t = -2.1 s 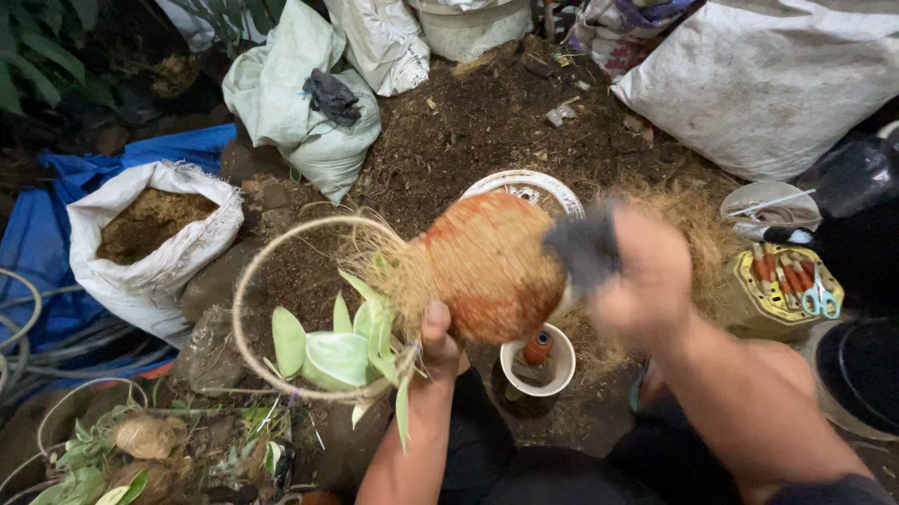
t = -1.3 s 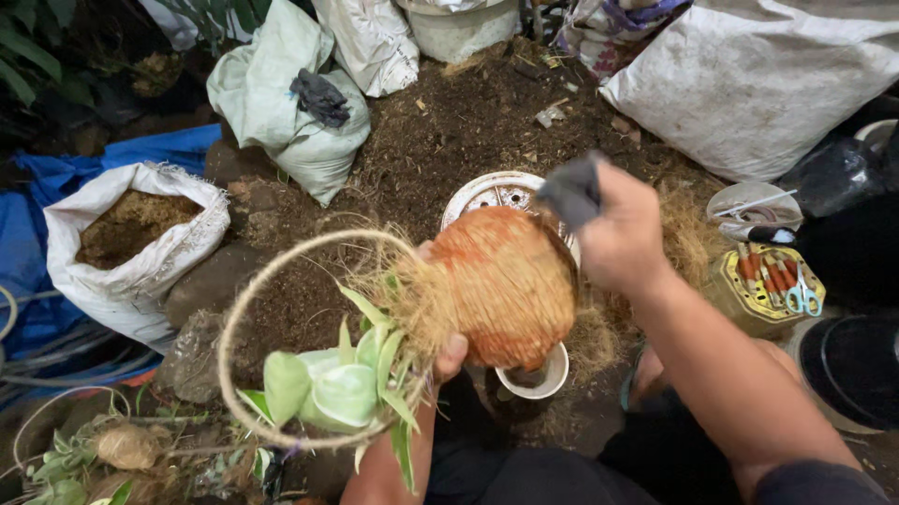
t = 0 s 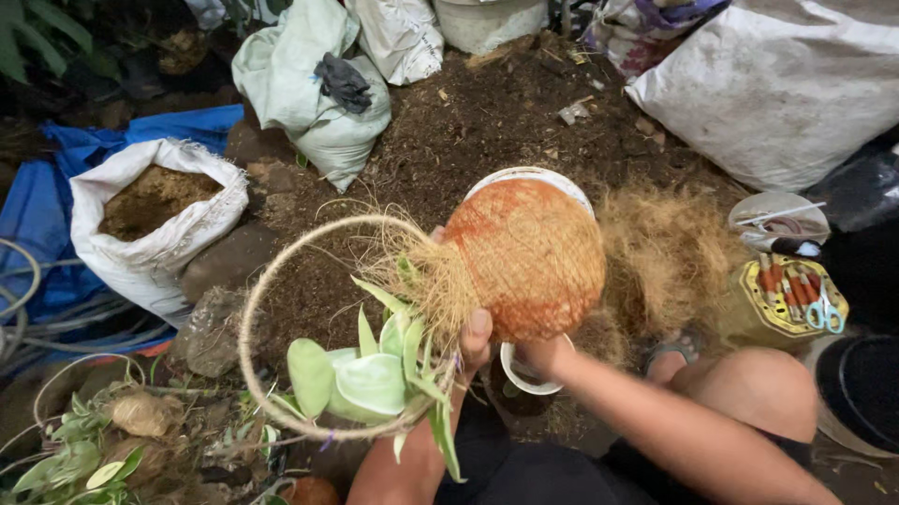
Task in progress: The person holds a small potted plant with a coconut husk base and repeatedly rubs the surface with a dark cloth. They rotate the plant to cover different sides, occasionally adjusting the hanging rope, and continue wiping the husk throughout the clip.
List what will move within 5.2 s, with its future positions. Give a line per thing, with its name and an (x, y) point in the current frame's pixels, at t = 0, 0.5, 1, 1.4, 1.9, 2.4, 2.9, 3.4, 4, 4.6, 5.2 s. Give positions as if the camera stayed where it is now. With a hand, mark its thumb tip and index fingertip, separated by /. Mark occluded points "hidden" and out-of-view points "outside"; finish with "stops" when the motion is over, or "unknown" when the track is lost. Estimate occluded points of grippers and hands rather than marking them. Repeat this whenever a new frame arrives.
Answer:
plant in coconut husk ball with rope loop: hidden hidden hidden hidden hidden hidden (487, 264) (445, 259) (435, 309) (441, 338) (463, 279)
dark gray cloth: (602, 238) (583, 270) (514, 352) (577, 301) (577, 302) (577, 303) (532, 344) (493, 380) (486, 251) (455, 216) (536, 371)
right hand: (513, 320)/(510, 307) (565, 271)/(560, 260) (508, 343)/(500, 337) (558, 301)/(548, 291) (527, 278)/(520, 262) (568, 312)/(556, 293) (533, 299)/(527, 276) (531, 391)/(520, 373) (470, 256)/(467, 250) (459, 230)/(448, 225) (553, 386)/(550, 374)

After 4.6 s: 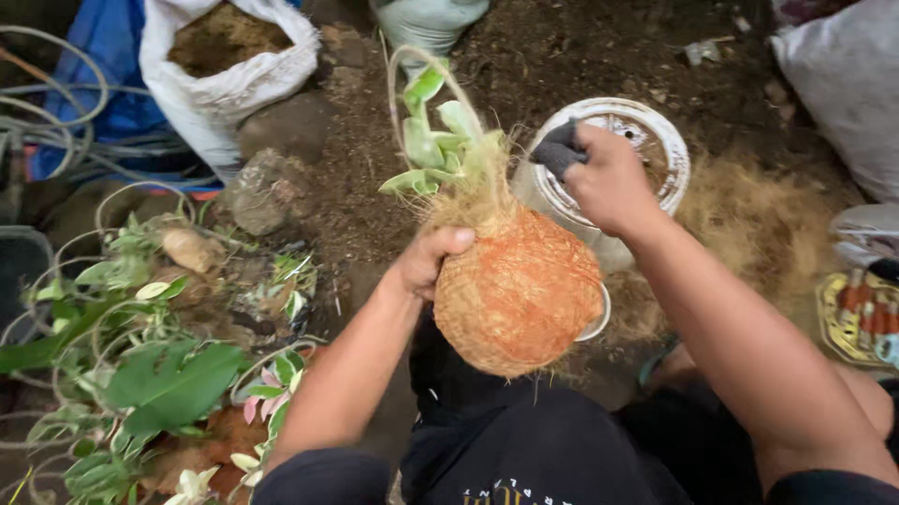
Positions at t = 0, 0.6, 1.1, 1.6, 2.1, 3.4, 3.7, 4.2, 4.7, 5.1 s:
plant in coconut husk ball with rope loop: (510, 281) (546, 224) (576, 251) (591, 232) hidden (643, 368) (637, 309) (605, 249) (639, 299) (620, 250)
dark gray cloth: (559, 150) (605, 345) (634, 315) (664, 284) (725, 267) (720, 255) (687, 310) (628, 408) (681, 211) (642, 400)
left hand: (462, 235)/(496, 199) (504, 167)/(538, 164) (564, 175)/(583, 181) (598, 159)/(615, 176) unknown
right hand: (558, 167)/(546, 158) (618, 365)/(621, 353) (605, 230)/(601, 215) (673, 310)/(689, 294) (731, 281)/(716, 276) (697, 256)/(690, 249) (619, 311)/(612, 301) (637, 431)/(644, 410) (659, 225)/(656, 224) (650, 414)/(660, 401)

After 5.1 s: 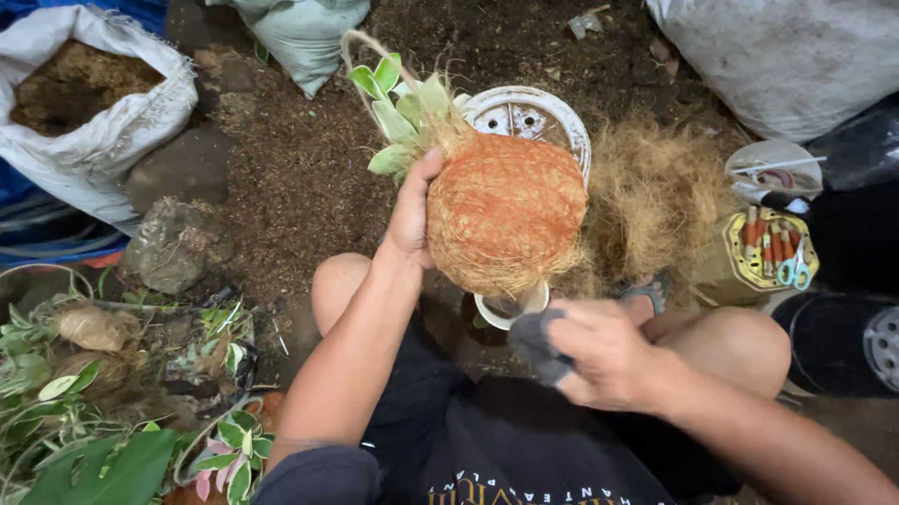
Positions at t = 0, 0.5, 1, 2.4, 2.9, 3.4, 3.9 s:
plant in coconut husk ball with rope loop: (499, 206) (518, 224) (510, 221) (470, 190) (486, 213) (498, 226) (482, 192)
dark gray cloth: (538, 344) (564, 281) (593, 211) (548, 302) (555, 228) (562, 149) (520, 337)
left hand: (435, 149)/(483, 150) (449, 167)/(498, 160) (457, 172)/(495, 163) (398, 138)/(455, 131) (411, 156)/(467, 155) (432, 157)/(484, 157) (410, 132)/(468, 127)
right hand: (547, 355)/(552, 341) (526, 201)/(523, 197) (586, 220)/(573, 200) (551, 316)/(542, 303) (517, 239)/(508, 233) (549, 172)/(546, 160) (529, 348)/(532, 335)

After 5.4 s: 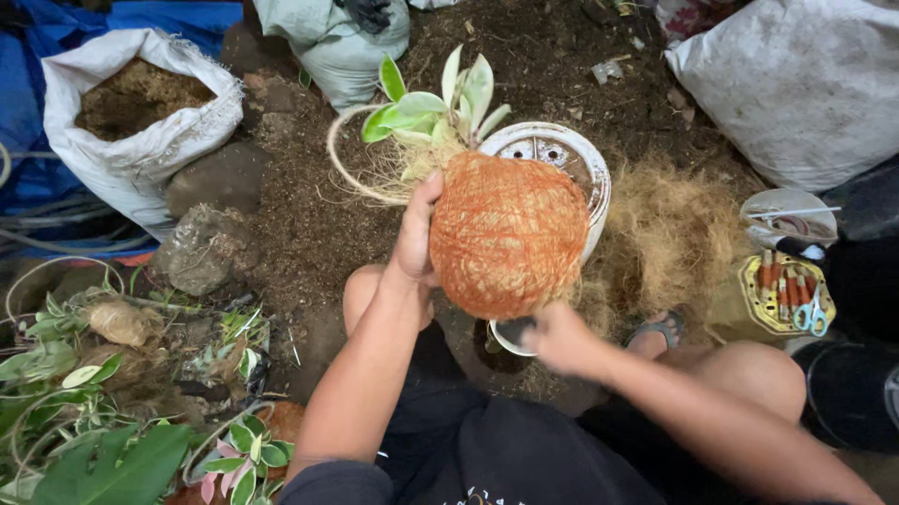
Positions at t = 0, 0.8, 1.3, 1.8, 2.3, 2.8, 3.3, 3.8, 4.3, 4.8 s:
plant in coconut husk ball with rope loop: (503, 227) (512, 235) (530, 266) (499, 228) (512, 245) (516, 253) (484, 222) (514, 251) (532, 264) (529, 273)
dark gray cloth: (517, 332) (511, 340) (568, 169) (540, 367) (584, 289) (572, 311) (561, 332) (565, 164) (588, 198) (575, 183)
left hand: (437, 175)/(491, 175) (453, 186)/(494, 193) (477, 217)/(506, 209) (442, 180)/(482, 181) (466, 194)/(492, 196) (439, 186)/(489, 186) (423, 163)/(476, 167) (453, 180)/(501, 187) (480, 211)/(521, 222) (477, 221)/(516, 220)
right hand: (517, 325)/(519, 322) (512, 336)/(504, 321) (554, 191)/(547, 190) (541, 379)/(537, 362) (590, 306)/(585, 283) (540, 224)/(531, 220) (562, 348)/(566, 327) (548, 179)/(541, 175) (584, 196)/(571, 195) (569, 197)/(560, 198)

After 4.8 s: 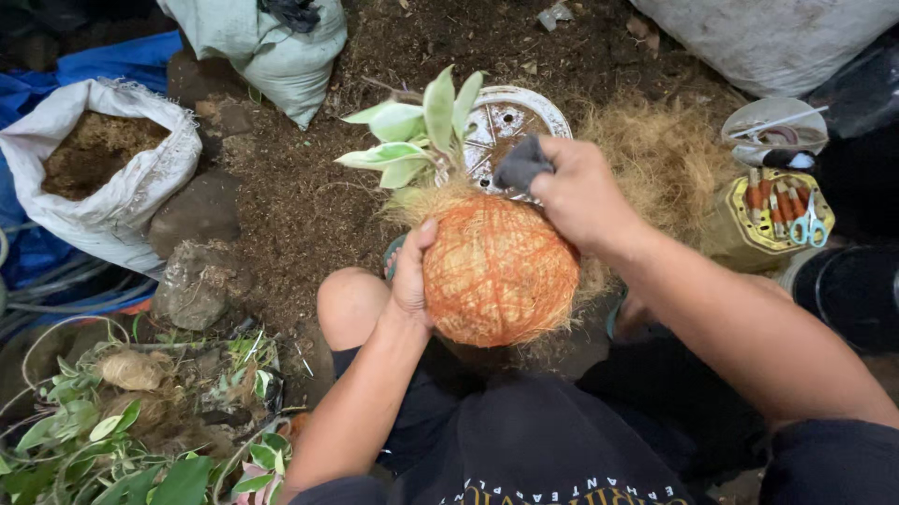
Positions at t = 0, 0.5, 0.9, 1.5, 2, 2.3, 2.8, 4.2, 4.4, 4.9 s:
plant in coconut husk ball with rope loop: (494, 262) (440, 221) (482, 244) (452, 213) (495, 226) (489, 262) (449, 217) (467, 240) (460, 242) (475, 249)
dark gray cloth: (521, 164) (501, 362) (523, 117) (499, 301) (554, 136) (533, 183) (524, 327) (533, 324) (550, 340) (547, 291)
left hand: (431, 221)/(474, 211) (364, 204)/(409, 170) (403, 218)/(455, 194) (369, 211)/(409, 174) (415, 222)/(466, 201) (422, 217)/(476, 208) (380, 179)/(426, 165) (411, 189)/(452, 192) (408, 186)/(449, 191) (420, 193)/(466, 198)
right hand: (518, 180)/(510, 182) (510, 378)/(512, 363) (531, 150)/(516, 140) (515, 313)/(507, 294) (542, 143)/(529, 143) (516, 184)/(510, 184) (520, 335)/(523, 325) (533, 318)/(513, 298) (564, 344)/(553, 326) (527, 297)/(511, 281)

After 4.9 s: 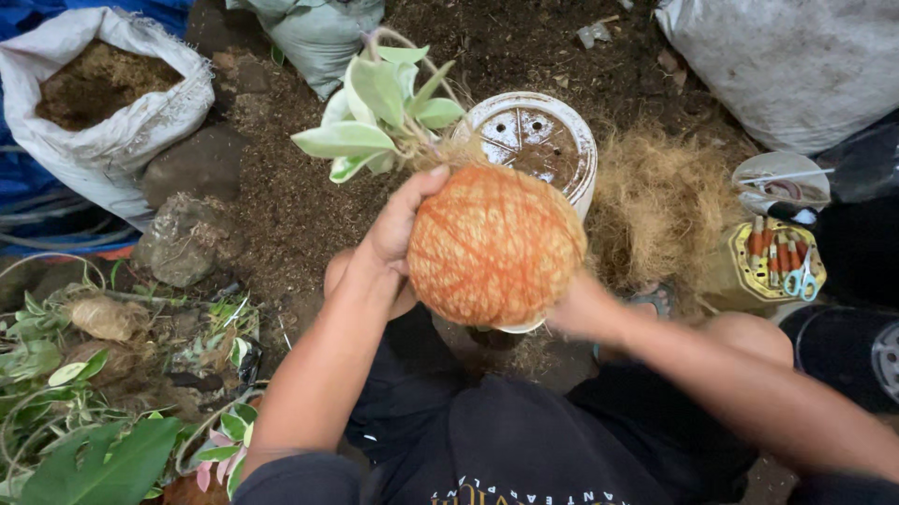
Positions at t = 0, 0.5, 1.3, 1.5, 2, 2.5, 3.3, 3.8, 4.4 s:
plant in coconut husk ball with rope loop: (487, 237) (486, 237) (481, 217) (491, 227) (514, 254) (488, 220) (489, 227) (517, 248) (475, 221)
dark gray cloth: (560, 288) (565, 235) (551, 313) (580, 277) (570, 139) (556, 320) (560, 313) (576, 177) (527, 291)
left hand: (440, 170)/(485, 183) (453, 172)/(492, 184) (431, 155)/(472, 164) (444, 161)/(487, 172) (472, 181)/(510, 194) (437, 160)/(481, 168) (436, 172)/(478, 177) (459, 207)/(489, 211) (423, 169)/(474, 170)
right hand: (529, 293)/(515, 275) (573, 253)/(583, 235) (554, 336)/(558, 319) (583, 290)/(591, 279) (557, 160)/(552, 161) (558, 328)/(544, 308) (570, 317)/(563, 299) (577, 188)/(557, 181) (519, 276)/(511, 258)

